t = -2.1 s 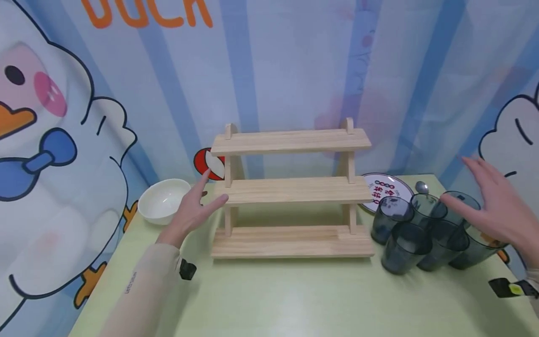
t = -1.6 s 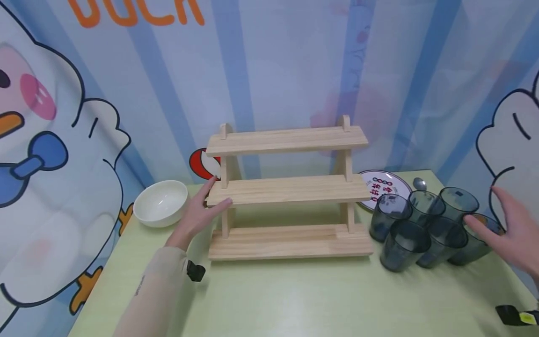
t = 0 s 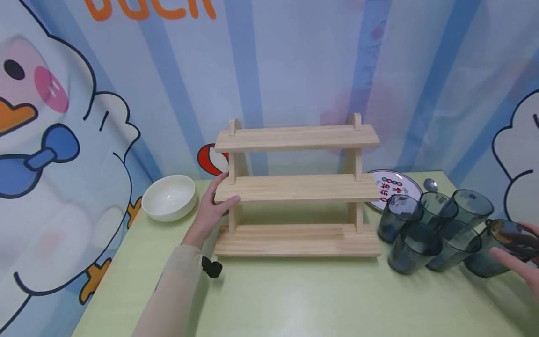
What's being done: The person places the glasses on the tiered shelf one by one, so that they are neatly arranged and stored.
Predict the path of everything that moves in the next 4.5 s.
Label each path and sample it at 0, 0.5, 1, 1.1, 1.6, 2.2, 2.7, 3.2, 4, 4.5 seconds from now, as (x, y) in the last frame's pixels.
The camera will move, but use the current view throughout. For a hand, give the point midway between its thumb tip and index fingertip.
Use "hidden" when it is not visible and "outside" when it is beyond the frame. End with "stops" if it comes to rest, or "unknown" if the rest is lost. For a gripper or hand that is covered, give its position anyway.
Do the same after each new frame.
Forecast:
smoky blue drinking glass: hidden hidden (488, 211) (470, 206) (399, 190) (337, 172) (301, 139) (283, 125) (274, 117) hidden

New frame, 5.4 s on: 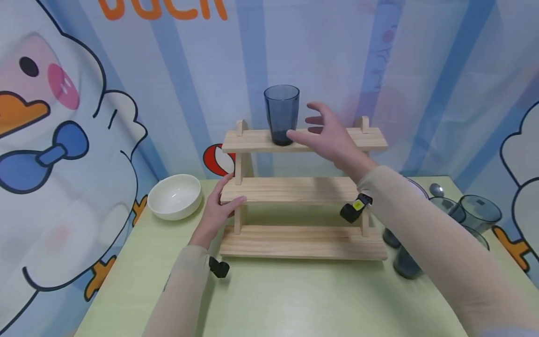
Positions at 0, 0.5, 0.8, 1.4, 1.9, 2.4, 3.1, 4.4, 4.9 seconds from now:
smoky blue drinking glass: (477, 240) (477, 240) (477, 240) (477, 240) (477, 240) (477, 240) (460, 251) (485, 253) (497, 233)

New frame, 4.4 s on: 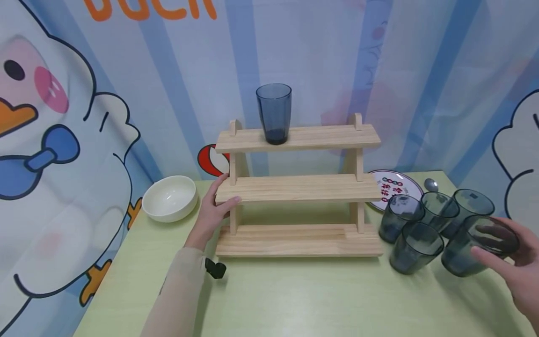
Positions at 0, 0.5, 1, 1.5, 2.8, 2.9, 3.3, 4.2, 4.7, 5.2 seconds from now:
smoky blue drinking glass: (478, 247) (489, 227) (441, 198) (384, 168) (330, 116) (329, 115) (324, 113) stops
right hand: (465, 224) (477, 204) (431, 177) (377, 152) (324, 103) (323, 102) (320, 98) (319, 96) (323, 101) (347, 111)

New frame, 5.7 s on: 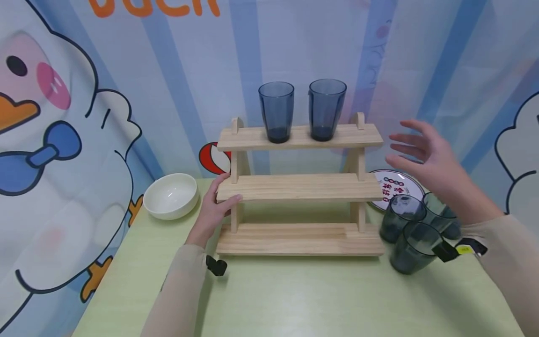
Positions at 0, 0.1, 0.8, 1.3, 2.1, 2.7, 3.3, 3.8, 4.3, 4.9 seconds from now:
smoky blue drinking glass: (415, 247) (415, 247) (415, 247) (415, 247) (418, 248) (418, 247) (420, 249) (427, 251) (426, 247) (388, 228)
right hand: (382, 139) (391, 149) (417, 194) (417, 218) (404, 229) (403, 229) (405, 231) (413, 231) (413, 226) (379, 209)

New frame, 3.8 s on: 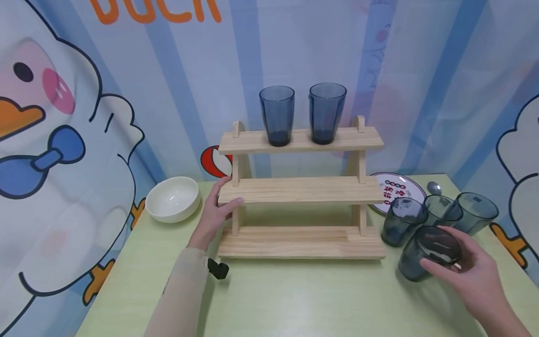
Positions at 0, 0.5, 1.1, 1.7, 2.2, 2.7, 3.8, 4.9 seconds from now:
smoky blue drinking glass: (428, 253) (427, 249) (389, 230) (339, 200) (311, 182) (295, 175) (284, 168) (282, 169)
right hand: (415, 234) (415, 228) (380, 212) (334, 184) (306, 167) (290, 160) (278, 153) (287, 159)

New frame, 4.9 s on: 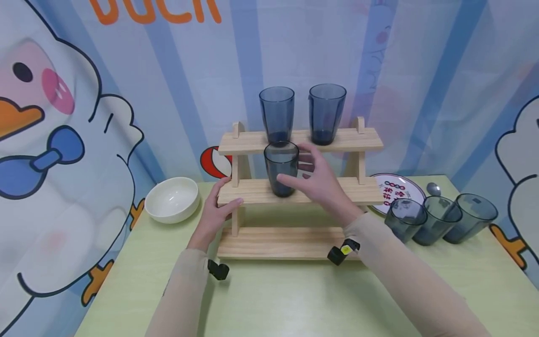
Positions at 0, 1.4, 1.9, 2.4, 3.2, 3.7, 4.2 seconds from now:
right hand: (286, 160) (352, 185) (407, 185) (455, 185) (467, 197) (457, 204) (456, 205)

